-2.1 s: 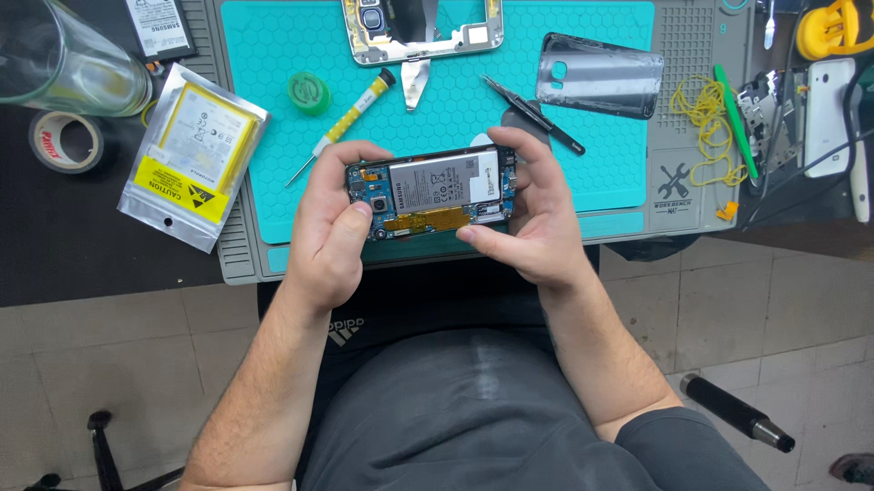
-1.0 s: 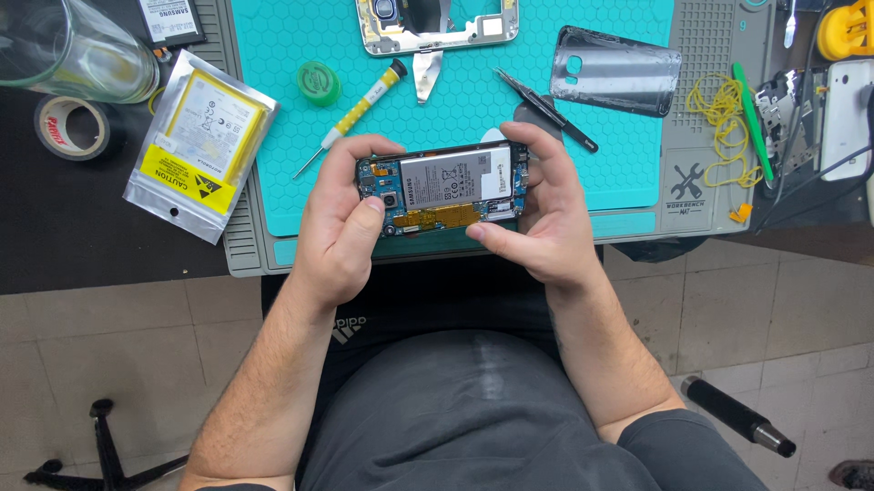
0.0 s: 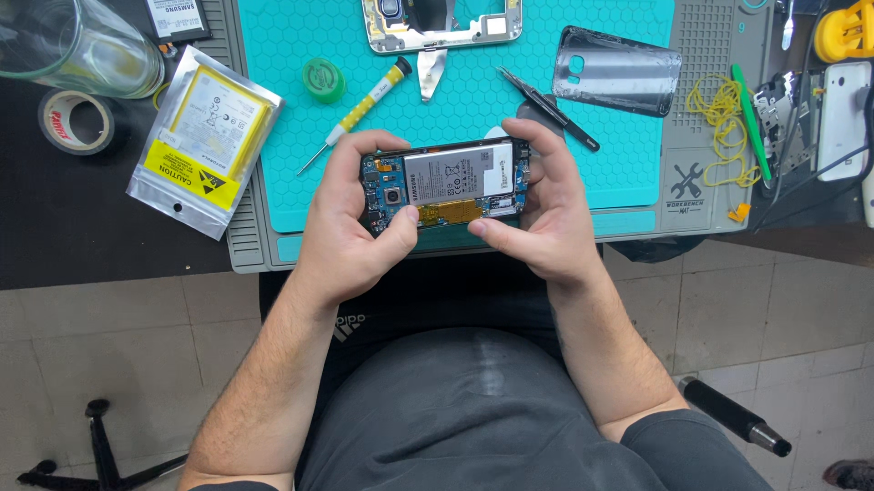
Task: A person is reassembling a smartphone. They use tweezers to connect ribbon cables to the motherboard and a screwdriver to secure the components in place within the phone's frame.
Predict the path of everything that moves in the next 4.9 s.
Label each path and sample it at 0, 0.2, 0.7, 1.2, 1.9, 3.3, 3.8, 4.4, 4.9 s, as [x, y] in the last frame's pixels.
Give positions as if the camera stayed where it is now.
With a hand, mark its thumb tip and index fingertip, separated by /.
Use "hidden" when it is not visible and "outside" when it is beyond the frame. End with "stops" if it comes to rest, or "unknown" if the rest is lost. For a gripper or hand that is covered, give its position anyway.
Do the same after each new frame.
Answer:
opened smartphone body with motherboard: [445, 185] [445, 185] [444, 185] [446, 191] [446, 183] [455, 192] [463, 196] [467, 197] [469, 207]
gray Samsung phone battery with white sticker: [457, 175] [458, 174] [456, 174] [458, 179] [460, 172] [471, 182] [478, 190] [482, 192] [486, 201]
left hand: [412, 214]/[398, 148] [412, 213]/[399, 147] [409, 213]/[395, 142] [409, 212]/[398, 147] [403, 208]/[383, 133] [416, 212]/[404, 158] [424, 213]/[416, 168] [427, 213]/[424, 171] [444, 232]/[431, 196]
right hand: [471, 228]/[510, 124] [471, 227]/[510, 123] [472, 234]/[508, 125] [477, 240]/[504, 138] [496, 208]/[518, 123] [536, 174]/[520, 139] [542, 170]/[521, 162] stops

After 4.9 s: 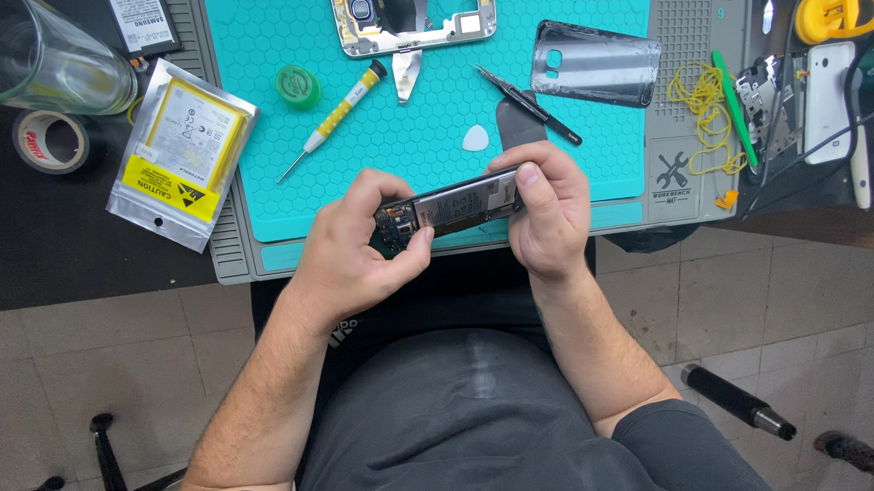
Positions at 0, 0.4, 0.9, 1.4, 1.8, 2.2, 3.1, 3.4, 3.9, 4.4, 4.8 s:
opened smartphone body with motherboard: [451, 209] [458, 248] [452, 246] [452, 242] [452, 241] [430, 212] [403, 198] [398, 199] [397, 199] [379, 198] [365, 212]
silver phone midframe with camera lens and black flap: [414, 20] [414, 20] [414, 20] [414, 20] [414, 20] [414, 20] [414, 20] [414, 20] [414, 20] [410, 6] [400, 123]
gray Samsung phone battery with white sticker: [467, 202] [469, 237] [460, 235] [460, 232] [460, 231] [435, 201] [409, 192] [407, 191] [407, 187] [399, 188] [383, 195]
left hand: [427, 235]/[411, 200] [446, 256]/[454, 224] [440, 239]/[450, 219] [441, 240]/[452, 216] [441, 239]/[451, 217] [410, 202]/[407, 181] [434, 231]/[401, 168] [427, 229]/[400, 166] [424, 229]/[405, 160] [419, 215]/[400, 166] [323, 162]/[304, 109]
right hand: [526, 169]/[498, 164] [486, 201]/[462, 167] [476, 205]/[459, 159] [478, 196]/[456, 163] [482, 196]/[459, 164] [457, 219]/[475, 138] [430, 225]/[447, 143] [432, 222]/[447, 144] [459, 106]/[470, 23] [440, 61]/outside [425, 172]/[447, 85]

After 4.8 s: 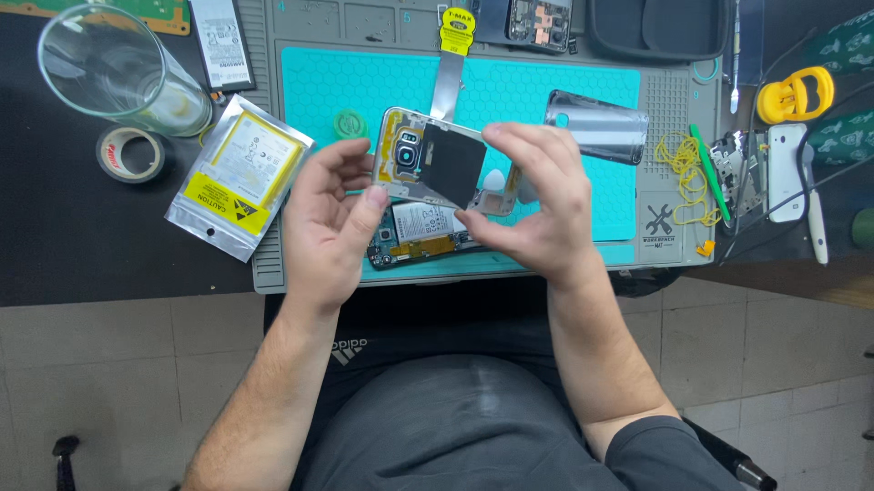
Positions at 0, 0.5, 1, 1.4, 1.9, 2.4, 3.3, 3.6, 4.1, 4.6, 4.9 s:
silver phone midframe with camera lens and black flap: [448, 162] [462, 182] [468, 187] [482, 176] [478, 156] [470, 166] [473, 170] [513, 158] [568, 165] [554, 195] [535, 206]
left hand: [379, 190]/[363, 145] [386, 190]/[397, 174] [394, 192]/[408, 175] [394, 164]/[410, 154] [378, 106]/[435, 87] [384, 109]/[432, 103] [399, 117]/[443, 120] [442, 132]/[471, 115] [511, 147]/[515, 124] [510, 148]/[507, 143] [491, 149]/[494, 152]
right hand: [458, 205]/[487, 135] [452, 207]/[505, 142] [451, 213]/[499, 149] [547, 196]/[489, 174] [486, 219]/[497, 141] [470, 215]/[483, 140] [472, 213]/[449, 145] [510, 216]/[506, 108] [618, 192]/[533, 128] [581, 235]/[520, 136] [559, 253]/[511, 143]

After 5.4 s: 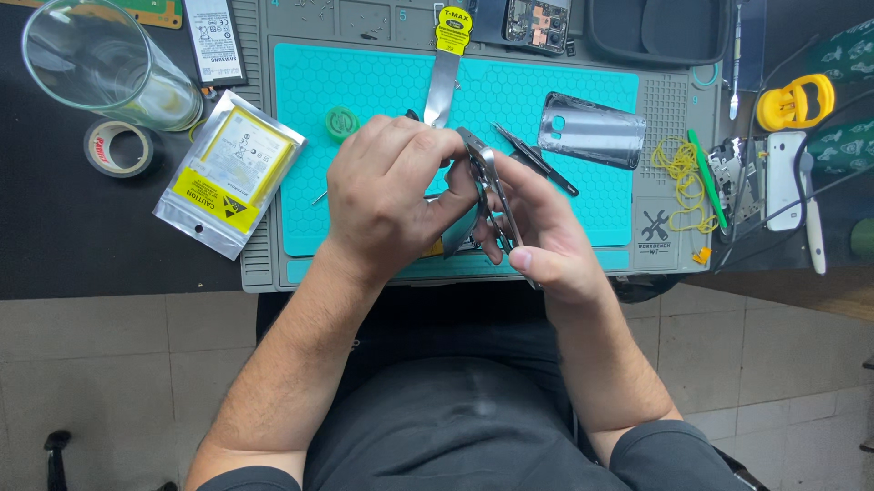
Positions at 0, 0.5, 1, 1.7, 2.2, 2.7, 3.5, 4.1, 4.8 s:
silver phone midframe with camera lens and black flap: [494, 205] [483, 200] [535, 127] [532, 116] [538, 117] [506, 124] [491, 102] [508, 111] [509, 109]
left hand: [460, 147]/[455, 153] [453, 149]/[450, 153] [433, 140]/[431, 143] [351, 27]/[355, 32] [379, 38]/[391, 42] [454, 104]/[460, 101] [411, 88]/[403, 33] [440, 95]/[436, 86] [437, 99]/[433, 82]
right hand: [514, 257]/[480, 154] [500, 252]/[478, 157] [522, 184]/[545, 77] [519, 168]/[540, 74] [518, 167]/[547, 81] [490, 164]/[554, 76] [501, 177]/[571, 91] [563, 134]/[536, 158] [571, 127]/[551, 123]

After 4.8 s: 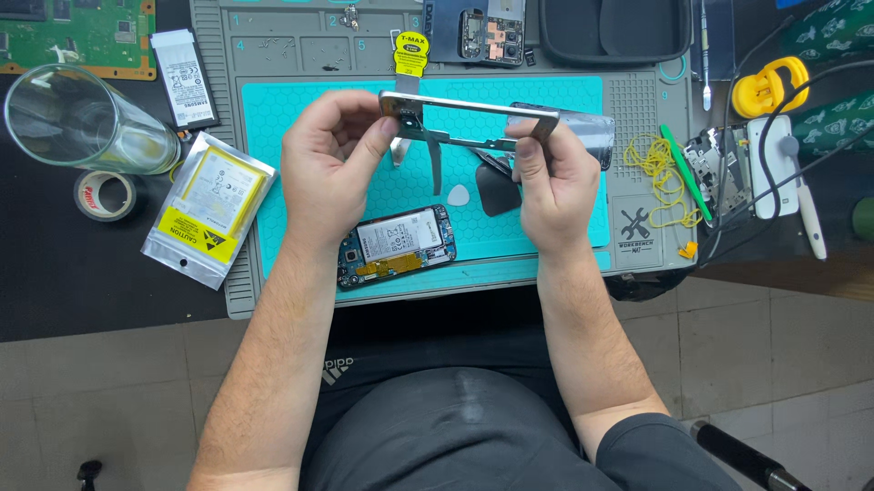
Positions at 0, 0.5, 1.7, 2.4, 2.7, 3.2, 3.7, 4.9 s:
opened smartphone body with motherboard: [395, 247] [395, 247] [395, 247] [395, 247] [395, 247] [395, 247] [431, 243] [427, 252]
silver phone midframe with camera lens and black flap: [467, 124] [457, 113] [399, 157] [391, 152] [402, 147] stops
yellow and white precision screwdriver: hidden hidden hidden [321, 126] [311, 114] [317, 147] stops
left hand: [394, 123]/[388, 107] [389, 122]/[375, 78] [333, 184]/[323, 158] [336, 175]/[323, 142] [351, 162]/[342, 133] [374, 231]/[364, 203] [427, 276]/[429, 240] [395, 290]/[429, 235]
right hand: [529, 137]/[512, 134] [525, 137]/[542, 89] [483, 152]/[482, 130] [458, 186]/[454, 185] [449, 196]/[449, 196] [459, 183]/[454, 183] [459, 174]/[458, 178] [464, 179]/[462, 179]

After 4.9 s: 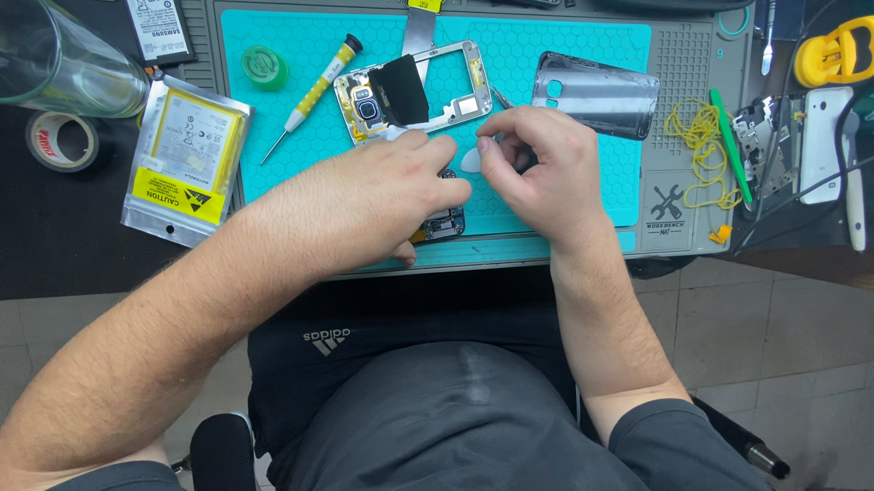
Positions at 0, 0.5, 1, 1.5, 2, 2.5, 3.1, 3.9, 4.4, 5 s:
opened smartphone body with motherboard: [437, 222] [441, 224] [447, 224] [449, 223] [448, 221] [431, 211] [386, 208] stops
gray Samsung phone battery with white sticker: hidden hidden hidden hidden hidden [415, 195] [337, 208] [393, 198] stops
left hand: [399, 262]/[440, 203] [399, 263]/[449, 199] [403, 258]/[453, 200] [402, 261]/[458, 192] [401, 262]/[454, 191] [422, 214]/[441, 192] [364, 219]/[345, 168] [404, 233]/[379, 169] [377, 254]/[339, 178] [377, 254]/[336, 179]
right hand: [485, 142]/[482, 142] [489, 141]/[483, 141] [491, 140]/[484, 140] [491, 140]/[486, 141] [490, 143]/[485, 141] [487, 142]/[486, 141] [484, 144]/[482, 145] [409, 210]/[410, 158] [416, 221]/[408, 163] [411, 219]/[415, 172]

